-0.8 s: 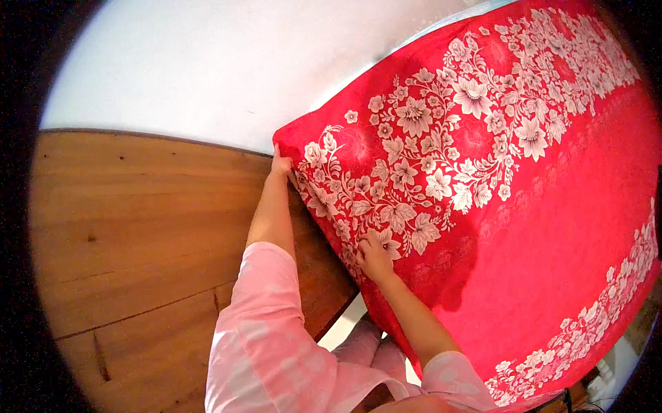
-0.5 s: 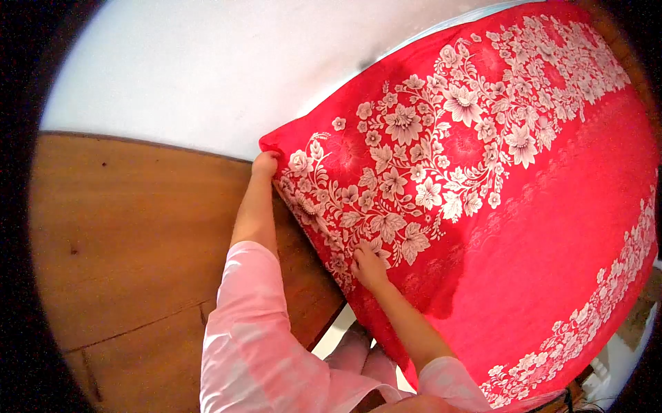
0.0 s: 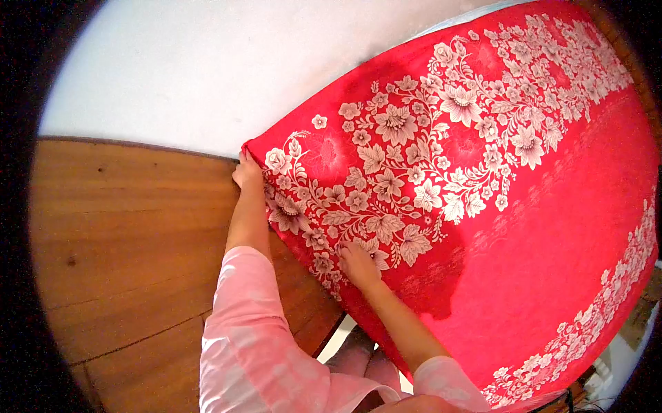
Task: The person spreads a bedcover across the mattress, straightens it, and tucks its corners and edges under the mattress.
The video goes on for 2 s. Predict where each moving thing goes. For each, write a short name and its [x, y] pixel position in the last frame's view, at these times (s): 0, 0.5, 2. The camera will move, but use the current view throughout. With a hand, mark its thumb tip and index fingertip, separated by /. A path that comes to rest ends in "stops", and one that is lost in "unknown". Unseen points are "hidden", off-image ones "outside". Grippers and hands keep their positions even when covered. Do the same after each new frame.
red floral bedcover: [548, 240] [554, 238] [550, 410]
left hand: [253, 159]/[245, 152] [278, 185]/[265, 174] outside/[403, 407]
right hand: [344, 258]/[344, 250] [363, 307]/[359, 286] outside

